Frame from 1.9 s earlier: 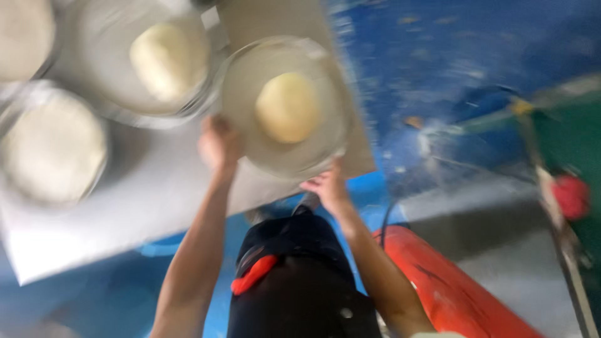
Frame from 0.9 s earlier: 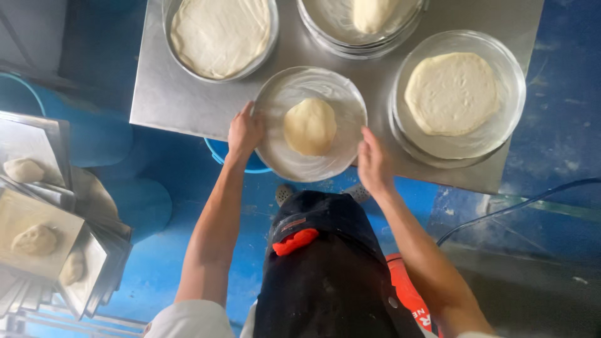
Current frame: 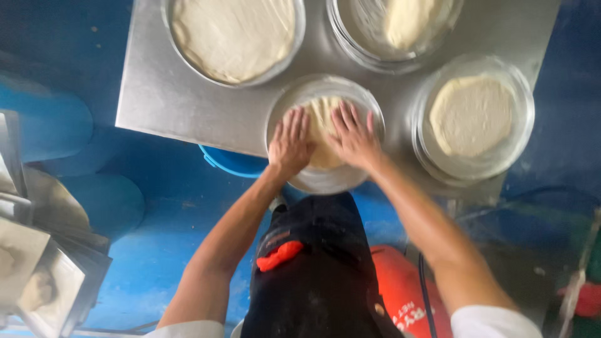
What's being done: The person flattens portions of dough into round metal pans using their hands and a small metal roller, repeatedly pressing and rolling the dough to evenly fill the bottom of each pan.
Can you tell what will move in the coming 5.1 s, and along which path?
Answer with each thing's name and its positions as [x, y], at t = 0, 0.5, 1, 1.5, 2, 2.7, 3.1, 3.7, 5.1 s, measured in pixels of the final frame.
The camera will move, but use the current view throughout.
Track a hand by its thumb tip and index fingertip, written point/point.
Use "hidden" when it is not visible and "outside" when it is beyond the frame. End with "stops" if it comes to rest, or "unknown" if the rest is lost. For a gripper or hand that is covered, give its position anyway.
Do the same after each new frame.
round metal pan with dough: [325, 134] [342, 151] [350, 154] [363, 152] [370, 135] [373, 142] [371, 137] [371, 152] [375, 141]
small metal dough roller: hidden [477, 3] [522, 49] [344, 119] [363, 110] [368, 148] [378, 152] [371, 143] [379, 102]
left hand: [313, 143]/[301, 114] [350, 151]/[342, 123] [291, 142]/[292, 118] [310, 146]/[308, 113] [315, 144]/[307, 110] [319, 131]/[320, 105] [314, 132]/[307, 102] [317, 138]/[322, 112] [319, 159]/[312, 128]
right hand: [329, 138]/[335, 111] [465, 39]/[475, 31] [519, 74]/[528, 53] [354, 142]/[354, 124] [369, 131]/[370, 115] [365, 172]/[375, 153] [376, 170]/[383, 151] [365, 164]/[376, 147] [371, 131]/[383, 114]

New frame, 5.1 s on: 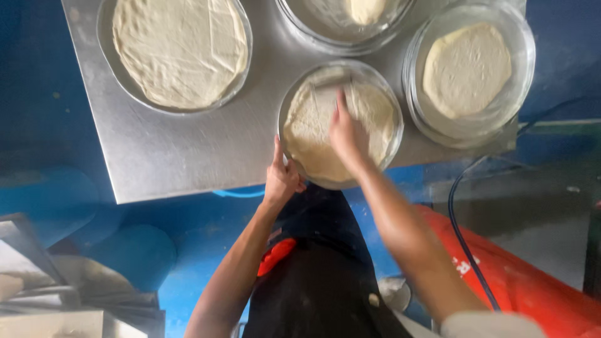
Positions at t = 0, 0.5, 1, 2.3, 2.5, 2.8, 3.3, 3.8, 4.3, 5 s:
round metal pan with dough: [341, 124] [333, 122] [329, 119] [169, 53] stops
round metal pan with dough: [471, 69] [471, 69] [471, 69] [471, 69] [471, 69] [478, 74] [424, 91] [330, 149] [323, 134] [325, 134]
small metal dough roller: [333, 83] [347, 79] [309, 82] [368, 169] [432, 158] [494, 170] [524, 137] [318, 153] [320, 135] [306, 84]
left hand: [291, 161]/[275, 134] [289, 165]/[268, 141] [284, 162]/[264, 137] [234, 108]/[225, 95] [379, 82]/[388, 68] [433, 30]/[431, 27] [325, 76]/[321, 64] [272, 140]/[269, 117] [270, 139]/[262, 113] [272, 141]/[258, 111]
right hand: [336, 115]/[342, 92] [350, 94]/[354, 75] [321, 107]/[318, 86] [382, 193]/[380, 175] [430, 190]/[439, 167] [482, 188]/[495, 177] [506, 161]/[527, 146] [329, 177]/[327, 155] [329, 160]/[327, 137] [312, 101]/[311, 82]

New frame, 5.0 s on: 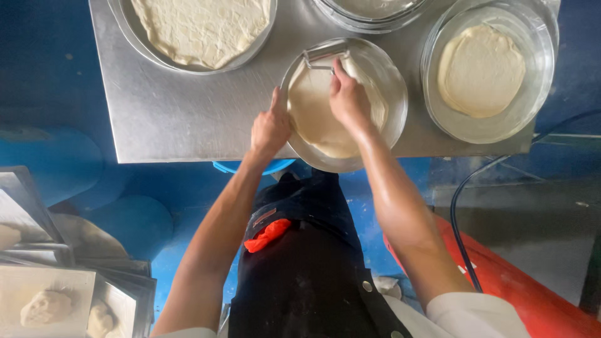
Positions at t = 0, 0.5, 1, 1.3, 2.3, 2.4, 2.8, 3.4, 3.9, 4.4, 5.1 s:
round metal pan with dough: [344, 104] [349, 109] [346, 107] [330, 99] [318, 86] [319, 84] [294, 72] [292, 72] [293, 70] outside outside
round metal pan with dough: [487, 71] [487, 71] [487, 71] [487, 71] [487, 71] [487, 71] [487, 71] [487, 71] [487, 71] [487, 71] [469, 61]
small metal dough roller: [328, 55] [341, 62] [351, 69] [355, 118] [350, 112] [371, 128] [364, 97] [316, 104] [381, 121] [393, 144] [490, 154]
left hand: [287, 112]/[275, 80] [284, 118]/[281, 85] [276, 120]/[272, 89] [269, 134]/[253, 102] [256, 108]/[245, 82] [254, 107]/[246, 81] [230, 84]/[229, 61] [237, 84]/[234, 56] [255, 117]/[248, 109] [197, 70]/[207, 74] [369, 62]/[355, 71]
right hand: [332, 74]/[334, 54] [341, 91]/[347, 70] [350, 95]/[356, 74] [357, 139]/[361, 117] [366, 136]/[359, 114] [384, 144]/[374, 125] [377, 105]/[363, 96] [330, 126]/[326, 105] [388, 152]/[390, 130] [401, 175]/[405, 154] [479, 174]/[475, 168]

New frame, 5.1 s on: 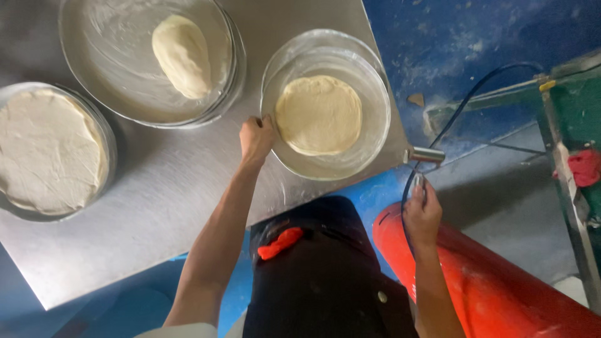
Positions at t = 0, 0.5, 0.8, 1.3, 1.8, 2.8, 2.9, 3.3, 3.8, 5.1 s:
round metal pan with dough: [326, 115] [323, 126] [211, 220] [224, 204] [233, 197] [236, 203] [230, 204] [238, 203] [236, 200] [203, 193]
small metal dough roller: [424, 160] [428, 135] [287, 182] [225, 176] [233, 148] [227, 144] [221, 156] [238, 146] [241, 145] [264, 192]
left hand: [269, 115]/[266, 124] [277, 118]/[275, 106] [197, 214]/[194, 204] [211, 192]/[201, 168] [215, 183]/[199, 153] [205, 181]/[194, 157] [210, 205]/[191, 170] [205, 181]/[197, 158] [204, 203]/[195, 175] [160, 187]/[154, 165]
right hand: [417, 186]/[416, 177] [417, 170]/[448, 144] [309, 210]/[314, 182] [249, 192]/[241, 173] [253, 167]/[249, 147] [244, 156]/[241, 138] [247, 169]/[240, 151] [256, 168]/[253, 147] [262, 170]/[260, 147] [288, 194]/[272, 180]

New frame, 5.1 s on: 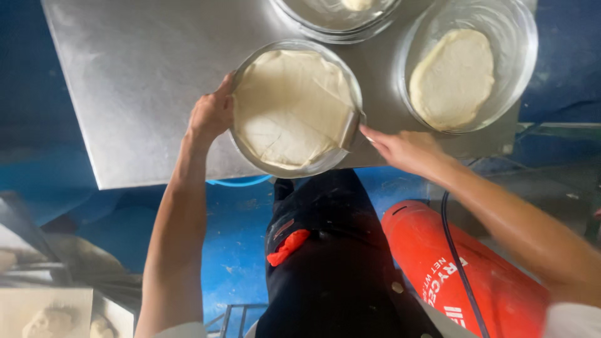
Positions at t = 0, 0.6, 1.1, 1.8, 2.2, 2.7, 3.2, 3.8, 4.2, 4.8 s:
round metal pan with dough: [295, 108] [298, 111] [302, 112] outside stops
round metal pan with dough: [467, 62] [467, 62] [467, 62] [467, 62] [444, 64] [569, 24] [298, 119] [278, 127] [260, 116] [267, 102]
small metal dough roller: [352, 131] [307, 131] [323, 125] [370, 169] [455, 139] [463, 142] [423, 111] [453, 84] stops
oval piece of dough: [452, 79] [452, 79] [452, 79] [452, 79] [422, 83] [529, 50] [311, 139] [304, 124] [290, 115] [262, 113]
left hand: [228, 96]/[230, 69] [238, 94]/[240, 71] [239, 94]/[241, 70] [304, 117]/[304, 112] [370, 20]/[364, 22] [434, 23]/[409, 31] [206, 136]/[208, 131] [249, 144]/[223, 117] [257, 148]/[226, 121] [260, 151]/[233, 124]
right hand: [370, 143]/[356, 126] [329, 163]/[323, 143] [341, 144]/[334, 123] [372, 200]/[378, 181] [422, 162]/[417, 170] [431, 159]/[425, 156] [406, 136]/[411, 140] [341, 94]/[349, 78] [329, 111]/[340, 94] [316, 85]/[326, 74]

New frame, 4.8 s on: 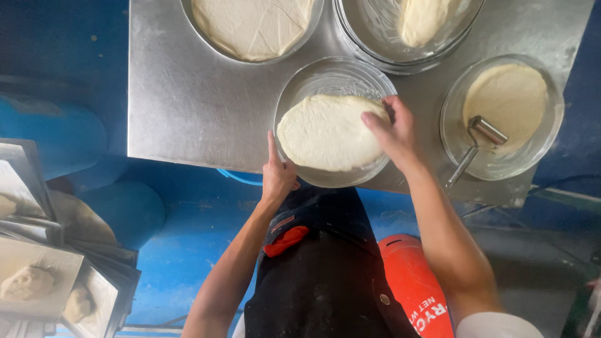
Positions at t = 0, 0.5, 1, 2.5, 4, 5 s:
round metal pan with dough: [336, 122] [369, 118] [355, 137] [357, 155] [374, 154] [357, 131]
small metal dough roller: [484, 136] [484, 136] [449, 131] [357, 113] [371, 132] [364, 146]
oval piece of dough: [332, 132] [364, 122] [350, 141] [344, 153] [366, 155] [353, 129]
left hand: [287, 163]/[265, 132] [286, 163]/[261, 136] [283, 145]/[273, 111] [300, 156]/[285, 123] [306, 161]/[292, 125] [279, 113]/[279, 83]
right hand: [362, 111]/[370, 103] [392, 154]/[404, 134] [450, 171]/[461, 153] [366, 147]/[369, 125] [371, 156]/[375, 136] [375, 173]/[371, 151]

